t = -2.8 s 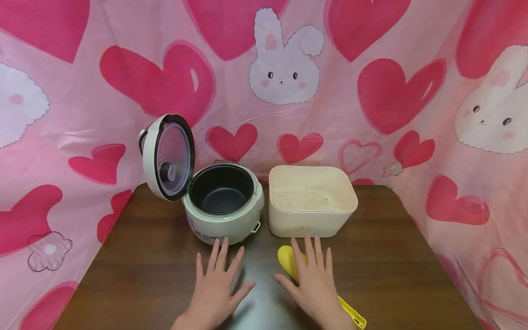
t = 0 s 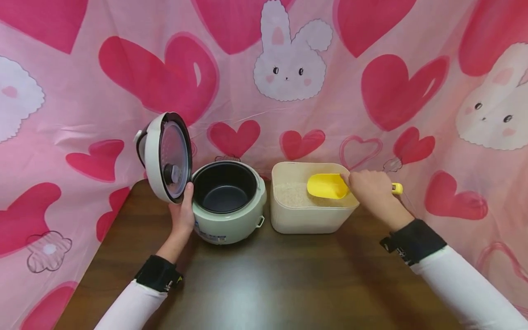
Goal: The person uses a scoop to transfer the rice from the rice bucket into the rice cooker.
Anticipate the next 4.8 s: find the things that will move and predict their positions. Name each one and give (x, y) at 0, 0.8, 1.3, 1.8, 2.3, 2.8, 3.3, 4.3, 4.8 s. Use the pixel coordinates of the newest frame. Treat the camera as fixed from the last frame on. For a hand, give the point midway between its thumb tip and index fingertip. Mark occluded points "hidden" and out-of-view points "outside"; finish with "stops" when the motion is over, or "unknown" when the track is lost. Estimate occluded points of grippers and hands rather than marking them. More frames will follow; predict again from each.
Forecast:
yellow plastic scoop: (338, 187) (318, 192) (308, 190) (309, 191) (314, 184) (317, 182) (282, 170) (263, 167) (258, 166)
right hand: (352, 187) (328, 193) (315, 196) (319, 195) (330, 187) (334, 183) (301, 169) (277, 160) (271, 157)

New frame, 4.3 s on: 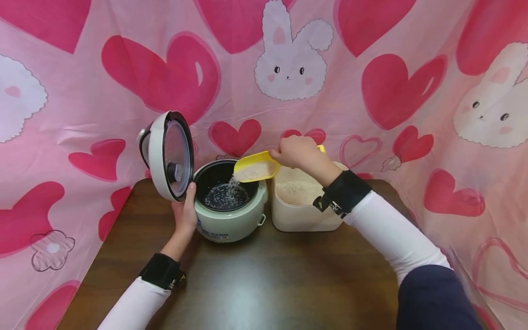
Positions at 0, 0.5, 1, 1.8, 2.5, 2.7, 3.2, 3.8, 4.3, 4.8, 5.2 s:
yellow plastic scoop: (266, 165) (262, 165) (258, 164) (264, 170) (330, 180) (337, 184) (336, 185) (330, 188) (319, 190) (310, 192) (306, 193)
right hand: (279, 159) (272, 156) (269, 158) (280, 168) (346, 181) (351, 182) (348, 185) (341, 186) (328, 189) (319, 192) (314, 193)

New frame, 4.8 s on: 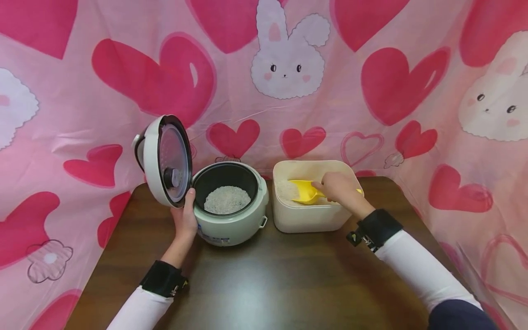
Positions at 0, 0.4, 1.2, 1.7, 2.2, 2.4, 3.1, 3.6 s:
yellow plastic scoop: (311, 192) (307, 193) (327, 184) (314, 179) (282, 174) (274, 172) (261, 170) (259, 167)
right hand: (320, 192) (315, 193) (342, 187) (328, 182) (296, 174) (290, 169) (272, 162) (269, 161)

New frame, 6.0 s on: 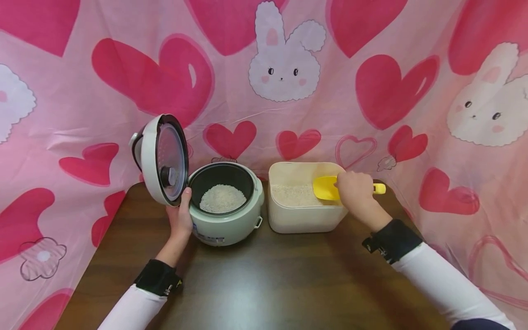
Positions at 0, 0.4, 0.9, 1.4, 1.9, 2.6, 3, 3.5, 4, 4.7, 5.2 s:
yellow plastic scoop: (332, 188) (329, 193) (318, 194) (308, 196) (302, 196) (313, 192) (315, 192) (314, 187) (289, 175) (257, 174) (253, 171)
right hand: (342, 186) (338, 191) (327, 193) (316, 196) (312, 198) (323, 193) (326, 192) (329, 190) (304, 177) (270, 175) (263, 172)

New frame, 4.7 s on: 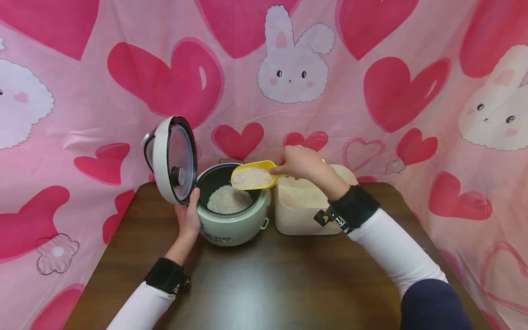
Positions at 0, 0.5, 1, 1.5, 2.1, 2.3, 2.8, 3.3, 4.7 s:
yellow plastic scoop: (264, 175) (260, 173) (258, 167) (258, 169) (279, 168) (293, 168) (333, 174) (342, 188) (321, 195)
right hand: (277, 177) (269, 174) (267, 168) (269, 171) (293, 176) (308, 176) (347, 181) (352, 189) (329, 197)

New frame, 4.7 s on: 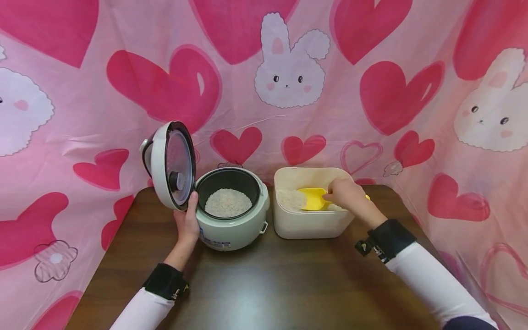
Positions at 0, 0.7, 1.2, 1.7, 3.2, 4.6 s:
yellow plastic scoop: (319, 198) (308, 199) (310, 198) (321, 189) (277, 177) (261, 175)
right hand: (327, 200) (314, 202) (321, 195) (338, 189) (291, 176) (267, 172)

